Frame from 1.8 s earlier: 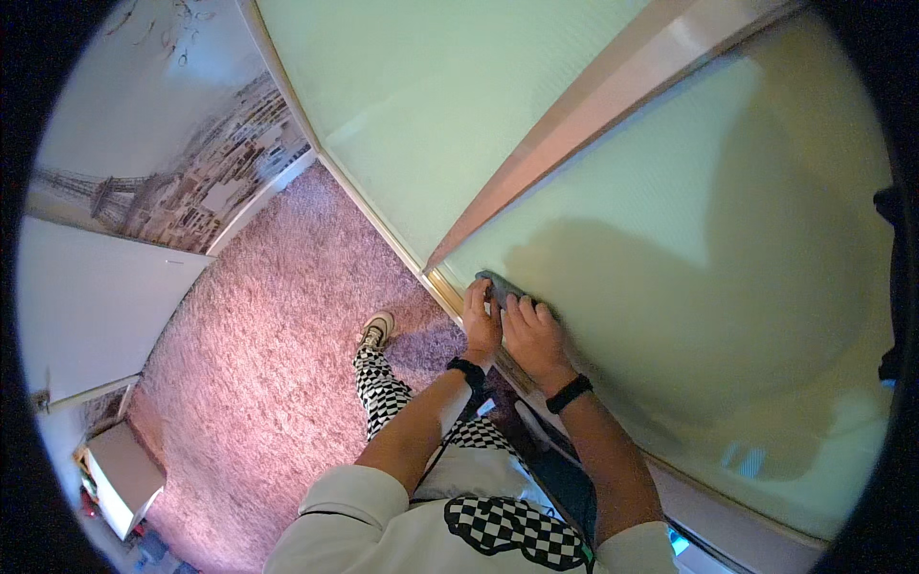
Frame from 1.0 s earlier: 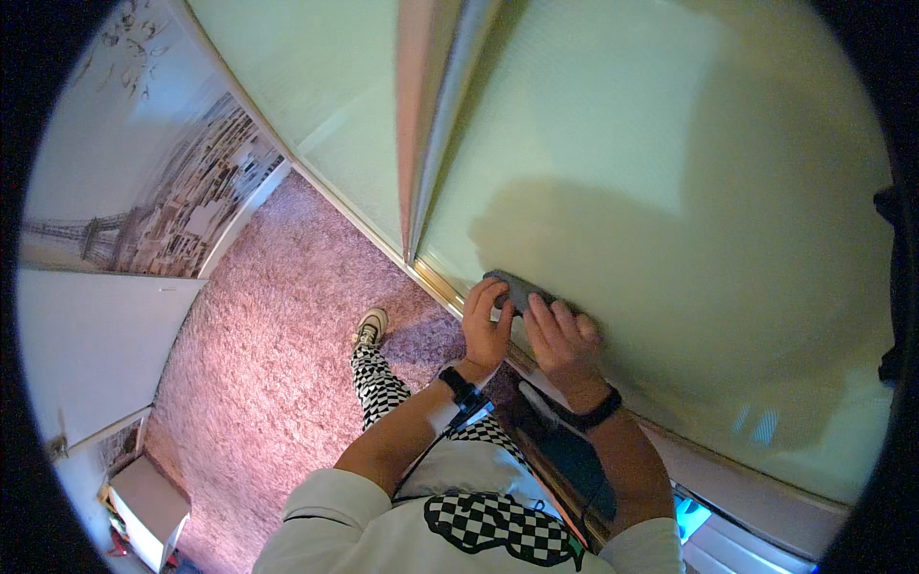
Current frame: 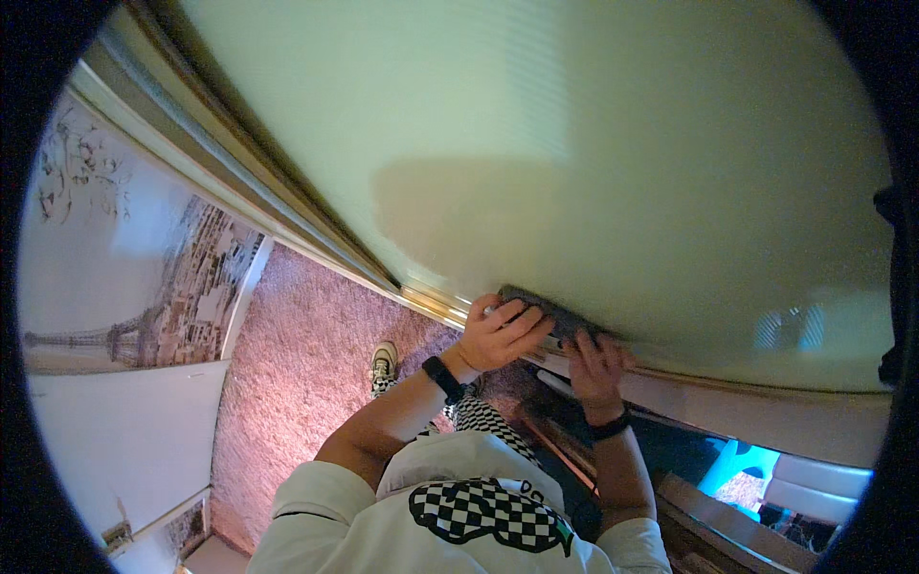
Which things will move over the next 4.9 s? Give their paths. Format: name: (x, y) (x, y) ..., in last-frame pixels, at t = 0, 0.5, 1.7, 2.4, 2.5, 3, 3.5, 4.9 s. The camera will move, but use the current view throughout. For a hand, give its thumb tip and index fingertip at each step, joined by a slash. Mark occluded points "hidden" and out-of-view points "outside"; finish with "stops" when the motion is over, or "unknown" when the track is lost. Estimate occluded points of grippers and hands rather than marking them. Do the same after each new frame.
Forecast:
folded gray cleaning cloth: (556, 317) (519, 338) (326, 273) (218, 128) (227, 123) (206, 123) (200, 121) (159, 83)
left hand: (530, 335)/(548, 322) (496, 331)/(497, 316) (285, 273)/(279, 243) (241, 144)/(221, 109) (243, 140)/(223, 108) (228, 147)/(213, 121) (197, 138)/(181, 121) (145, 100)/(137, 76)
right hand: (569, 353)/(567, 341) (542, 362)/(537, 355) (374, 300)/(373, 252) (245, 178)/(210, 171) (256, 193)/(227, 177) (236, 178)/(207, 147) (232, 167)/(212, 140) (188, 125)/(168, 97)

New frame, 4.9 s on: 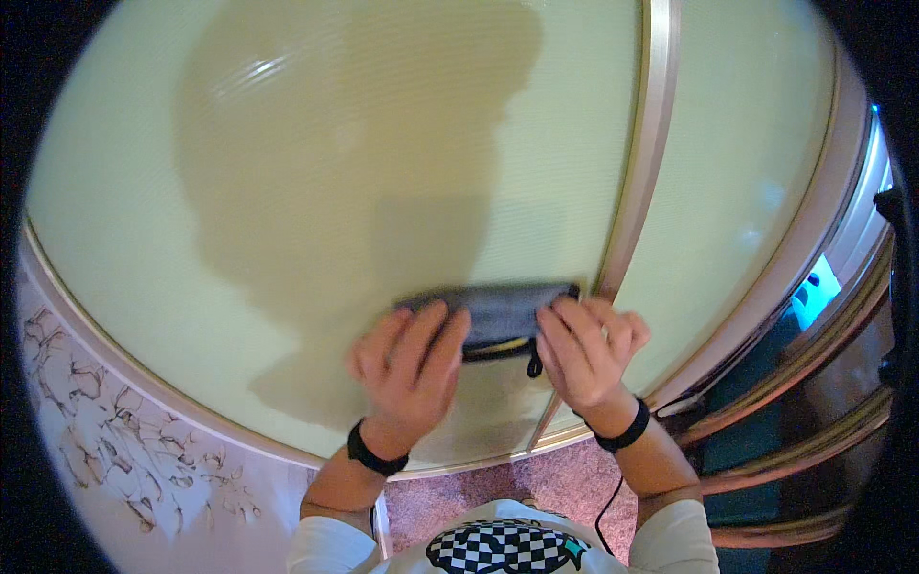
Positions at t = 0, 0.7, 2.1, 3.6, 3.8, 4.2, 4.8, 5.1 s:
folded gray cleaning cloth: (492, 317) (457, 285) (268, 295) (235, 376) (227, 378) (194, 365) (210, 373) (285, 422)
left hand: (450, 343)/(459, 315) (397, 311)/(396, 282) (236, 319)/(219, 294) (222, 390)/(203, 377) (216, 393)/(199, 379) (186, 377)/(168, 366) (202, 391)/(186, 378) (276, 432)/(261, 423)
right hand: (549, 334)/(550, 314) (529, 304)/(526, 277) (336, 307)/(319, 275) (274, 379)/(255, 368) (264, 382)/(246, 374) (226, 377)/(210, 364) (245, 383)/(228, 375) (314, 426)/(300, 422)

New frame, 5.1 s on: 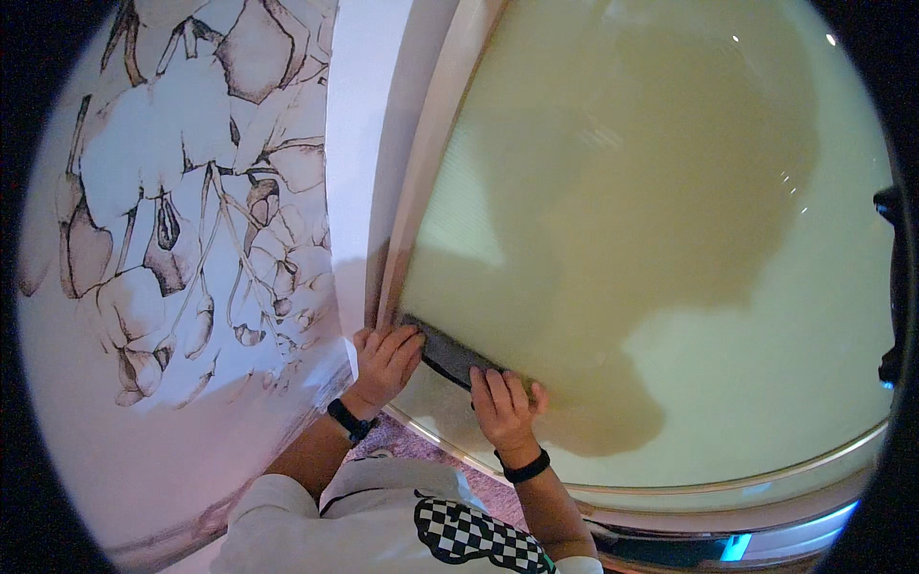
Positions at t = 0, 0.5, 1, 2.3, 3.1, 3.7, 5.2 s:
folded gray cleaning cloth: (454, 356) (490, 350) (565, 344) (655, 408) (640, 450) (651, 461) (619, 475)
left hand: (418, 348)/(422, 334) (439, 341)/(447, 325) (508, 337)/(526, 322) (616, 402)/(641, 394) (611, 446)/(630, 441) (624, 457)/(641, 456) (598, 474)/(614, 471)
right hand: (484, 386)/(481, 374) (515, 384)/(511, 375) (587, 389)/(595, 378) (661, 439)/(675, 433) (645, 468)/(655, 464) (656, 477)/(667, 475) (622, 488)/(632, 486)

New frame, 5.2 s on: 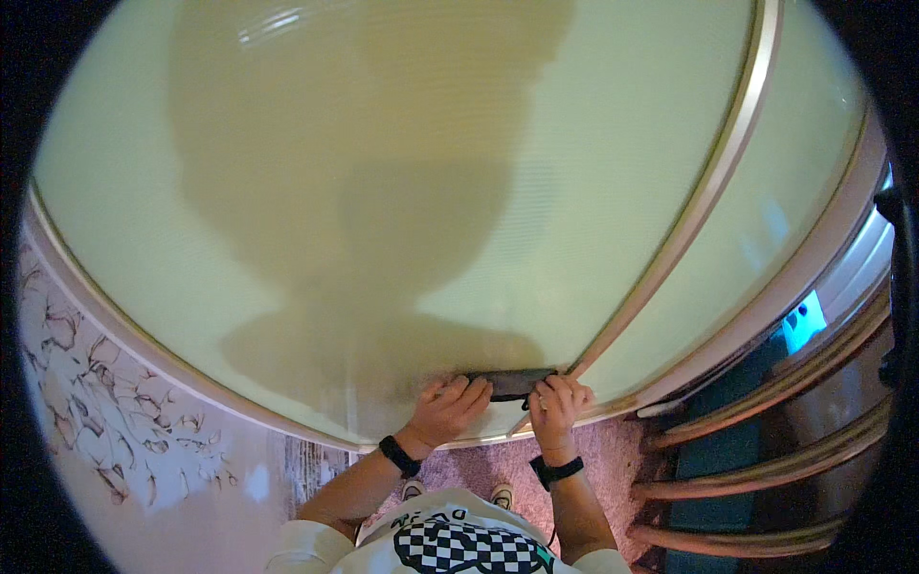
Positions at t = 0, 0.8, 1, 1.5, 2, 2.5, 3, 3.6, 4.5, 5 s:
folded gray cleaning cloth: (508, 383) (458, 356) (436, 360) (385, 358) (360, 383) (330, 393) (253, 359) (246, 373) (315, 411) (313, 392)
left hand: (475, 399)/(487, 385) (414, 376)/(420, 361) (397, 377)/(400, 365) (348, 376)/(344, 364) (330, 399)/(324, 385) (310, 405)/(301, 393) (238, 375)/(223, 364) (234, 387)/(218, 376) (304, 418)/(295, 412) (294, 402)/(286, 397)
right hand: (539, 390)/(542, 383) (498, 368)/(501, 360) (478, 374)/(479, 365) (432, 374)/(427, 365) (402, 390)/(395, 384) (374, 400)/(361, 394) (301, 378)/(286, 369) (280, 388)/(267, 382) (345, 418)/(334, 413) (353, 404)/(342, 401)

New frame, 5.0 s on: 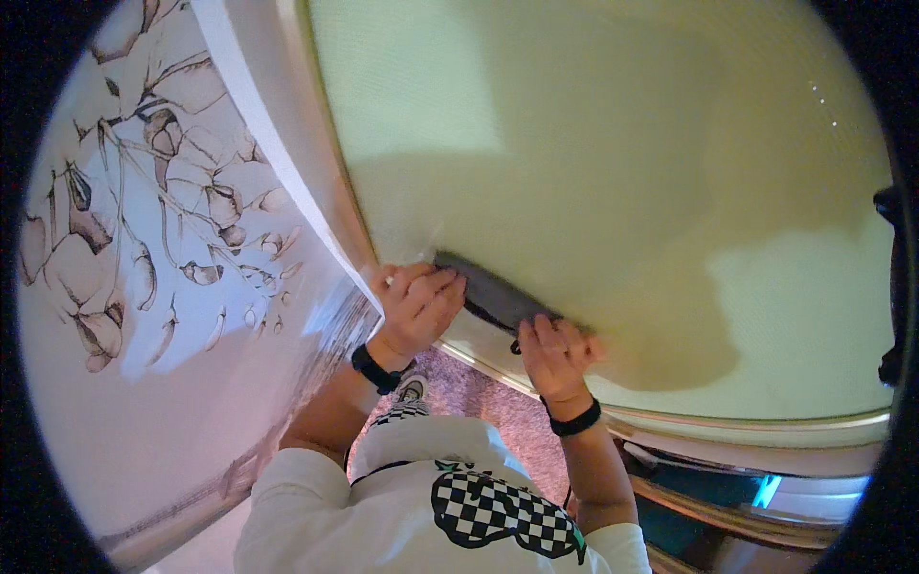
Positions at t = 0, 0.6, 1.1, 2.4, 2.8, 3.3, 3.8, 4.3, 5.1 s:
folded gray cleaning cloth: (495, 297) (568, 324) (579, 360) (745, 393) (800, 386) (829, 379) (832, 384) (808, 393) (829, 381)
left hand: (458, 291)/(459, 285) (525, 317)/(533, 314) (545, 356)/(553, 352) (715, 382)/(735, 383) (781, 378)/(803, 378) (817, 369)/(840, 370) (816, 378)/(838, 375) (791, 381)/(811, 379) (808, 374)/(830, 372)
right hand: (530, 336)/(527, 329) (589, 358)/(594, 358) (595, 387)/(599, 381) (747, 403)/(760, 415) (790, 403)/(806, 414) (815, 397)/(831, 407) (823, 398)/(838, 409) (803, 404)/(818, 414) (821, 397)/(834, 409)

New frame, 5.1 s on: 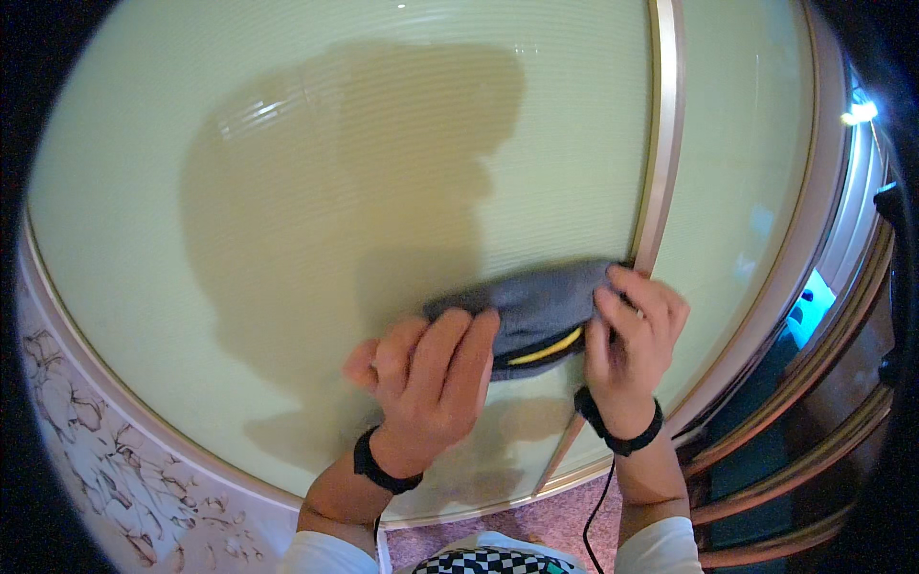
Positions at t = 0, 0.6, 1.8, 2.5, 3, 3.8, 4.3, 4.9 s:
folded gray cleaning cloth: (534, 314) (513, 324) (281, 346) (248, 373) (244, 377) (238, 402) (197, 397) (199, 409)
left hand: (476, 353)/(485, 326) (448, 355)/(460, 334) (252, 380)/(239, 359) (252, 414)/(247, 405) (255, 416)/(235, 398) (232, 430)/(224, 415) (205, 427)/(191, 412) (206, 438)/(192, 422)
right hand: (587, 315)/(599, 308) (564, 327)/(572, 321) (344, 382)/(320, 356) (295, 398)/(268, 368) (286, 406)/(259, 372) (286, 422)/(253, 399) (235, 418)/(205, 400) (230, 429)/(206, 414)

